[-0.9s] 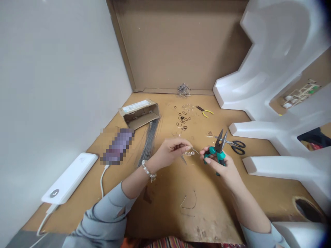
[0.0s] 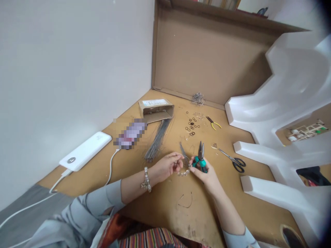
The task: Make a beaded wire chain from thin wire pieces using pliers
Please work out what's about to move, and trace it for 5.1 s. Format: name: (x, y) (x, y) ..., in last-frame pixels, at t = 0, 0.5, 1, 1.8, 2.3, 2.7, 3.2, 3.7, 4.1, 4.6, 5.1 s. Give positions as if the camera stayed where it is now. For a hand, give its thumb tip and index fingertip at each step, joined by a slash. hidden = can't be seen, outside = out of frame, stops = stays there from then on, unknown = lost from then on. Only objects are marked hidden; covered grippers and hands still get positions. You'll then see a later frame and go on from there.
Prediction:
green-handled needle-nose pliers: (200, 159) (200, 159) (196, 160) (202, 158) (215, 157) stops
beaded wire chain: (184, 172) (187, 175) (184, 179) (179, 177) (176, 175) (177, 179) stops
thin curved wire piece: hidden hidden hidden hidden hidden hidden hidden (188, 149) (184, 160) stops
left hand: (183, 156)/(184, 159) (185, 166)/(186, 159) (187, 165)/(187, 167) (185, 163)/(182, 169) (179, 158)/(177, 163) (179, 161)/(178, 164) (176, 159)/(177, 162) (174, 152)/(177, 151) (180, 162)/(178, 165) (179, 161)/(178, 164) (182, 159)/(180, 161)
right hand: (191, 167)/(193, 159) (191, 167)/(192, 163) (188, 168)/(188, 167) (197, 164)/(198, 161) (213, 160)/(218, 155) (193, 156)/(191, 157) (192, 154)/(190, 156) (195, 156)/(193, 156) (191, 162)/(188, 166) (185, 162)/(184, 166) (183, 162)/(184, 162)

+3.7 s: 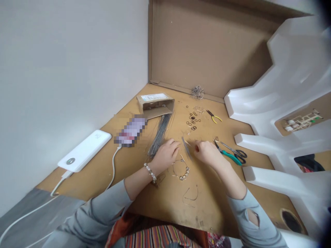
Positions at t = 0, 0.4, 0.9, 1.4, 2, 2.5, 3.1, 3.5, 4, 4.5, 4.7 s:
thin curved wire piece: (192, 143) (189, 155) (188, 155) (188, 154) (188, 156) (187, 153) stops
left hand: (178, 148)/(182, 146) (185, 157)/(183, 160) (184, 156)/(184, 159) (188, 154)/(186, 156) (187, 157)/(185, 160) (186, 155)/(184, 157) stops
right hand: (200, 150)/(197, 150) (196, 157)/(193, 160) (191, 157)/(189, 160) (190, 157)/(190, 157) (191, 160)/(191, 160) (190, 156)/(190, 156) (189, 156)/(188, 157) (188, 154)/(188, 155) (187, 155)/(186, 155) (187, 156)/(187, 156) (184, 157)/(185, 159)

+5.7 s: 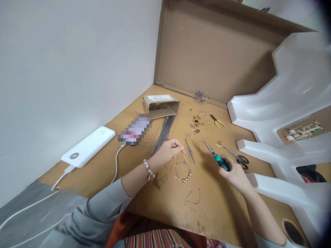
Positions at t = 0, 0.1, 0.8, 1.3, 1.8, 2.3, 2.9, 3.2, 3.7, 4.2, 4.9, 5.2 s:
green-handled needle-nose pliers: (216, 157) (217, 158) (207, 159) (206, 158) (206, 158) (205, 157) (211, 157) (213, 157) (208, 160) (208, 163) stops
left hand: (184, 148)/(181, 150) (185, 147)/(181, 150) (185, 150)/(183, 153) (186, 150)/(183, 154) (185, 150)/(183, 155) (185, 149)/(181, 151) (188, 154)/(185, 155) (185, 153)/(182, 154) (187, 154)/(181, 156) (187, 161)/(181, 160) (186, 163)/(181, 162) (188, 160)/(181, 160)
right hand: (220, 167)/(218, 159) (219, 167)/(218, 158) (218, 158)/(211, 152) (218, 157)/(208, 151) (218, 156)/(208, 152) (214, 157)/(207, 152) unknown

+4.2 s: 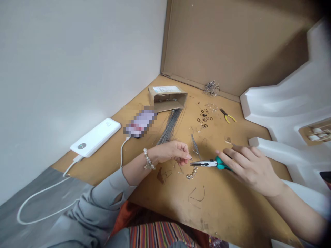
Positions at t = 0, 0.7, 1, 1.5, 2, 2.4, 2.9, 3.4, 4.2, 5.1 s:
green-handled needle-nose pliers: (216, 163) (215, 164) (215, 163) (217, 166) (232, 158) (226, 159) (238, 157) stops
thin curved wire piece: (190, 154) (191, 156) (190, 155) (191, 155) (192, 156) (193, 156) (193, 156) (208, 153) (197, 157) hidden
left hand: (193, 159)/(186, 157) (192, 160)/(186, 158) (193, 157)/(186, 157) (195, 162)/(189, 163) (194, 155)/(187, 156) (196, 157)/(189, 157) (195, 162)/(189, 162) (193, 160)/(191, 154) (194, 156)/(196, 158) (191, 154)/(194, 155)
right hand: (229, 160)/(216, 153) (229, 161)/(215, 155) (229, 161)/(216, 155) (231, 170)/(227, 171) (232, 163)/(237, 162) (226, 164)/(231, 160) (195, 159)/(192, 157) (212, 153)/(210, 154) (202, 158)/(199, 159) (202, 162)/(195, 160)

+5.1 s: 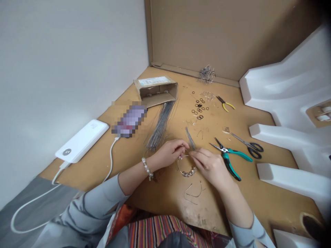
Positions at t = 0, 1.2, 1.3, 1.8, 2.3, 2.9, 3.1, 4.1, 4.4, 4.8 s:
beaded wire chain: (188, 170) (181, 158) (183, 158) (187, 158) (189, 158) (189, 157) (190, 158) (188, 161) (187, 162) (189, 164)
left hand: (184, 150)/(188, 150) (185, 138)/(181, 140) (184, 138)/(181, 140) (184, 142)/(184, 144) (183, 146)/(187, 146) (182, 145)/(185, 145) (184, 147)/(189, 147) (185, 143)/(187, 146) (187, 146)/(189, 148) (183, 150)/(182, 152)
right hand: (195, 157)/(189, 156) (185, 160)/(187, 158) (189, 154)/(189, 154) (191, 152)/(187, 151) (192, 152)/(191, 152) (192, 151)/(189, 151) (191, 152)/(189, 152) (192, 153)/(188, 152) (190, 154)/(186, 153) (194, 152)/(191, 153)

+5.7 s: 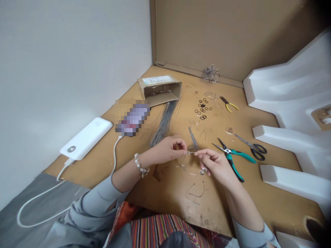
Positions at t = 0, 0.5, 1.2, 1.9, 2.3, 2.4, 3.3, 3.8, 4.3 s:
green-handled needle-nose pliers: (231, 152) (231, 152) (231, 152) (229, 153) (232, 156) (230, 163) (208, 177) (208, 177) (207, 173)
beaded wire chain: (195, 166) (193, 170) (189, 168) (184, 175) (183, 177) (182, 176) (180, 175) (180, 174) (179, 171)
left hand: (188, 152)/(186, 153) (194, 154)/(189, 154) (191, 144)/(191, 153) (187, 147)/(187, 155) (189, 148)/(186, 158) (189, 148)/(186, 158) (188, 152)/(185, 160) (188, 151)/(185, 160) (185, 149)/(183, 157)
right hand: (198, 154)/(194, 156) (194, 157)/(191, 158) (190, 157)/(187, 160) (230, 164)/(239, 151) (232, 168)/(233, 159) (232, 175)/(225, 164) (211, 189)/(205, 183) (210, 187)/(206, 185) (211, 184)/(203, 176)

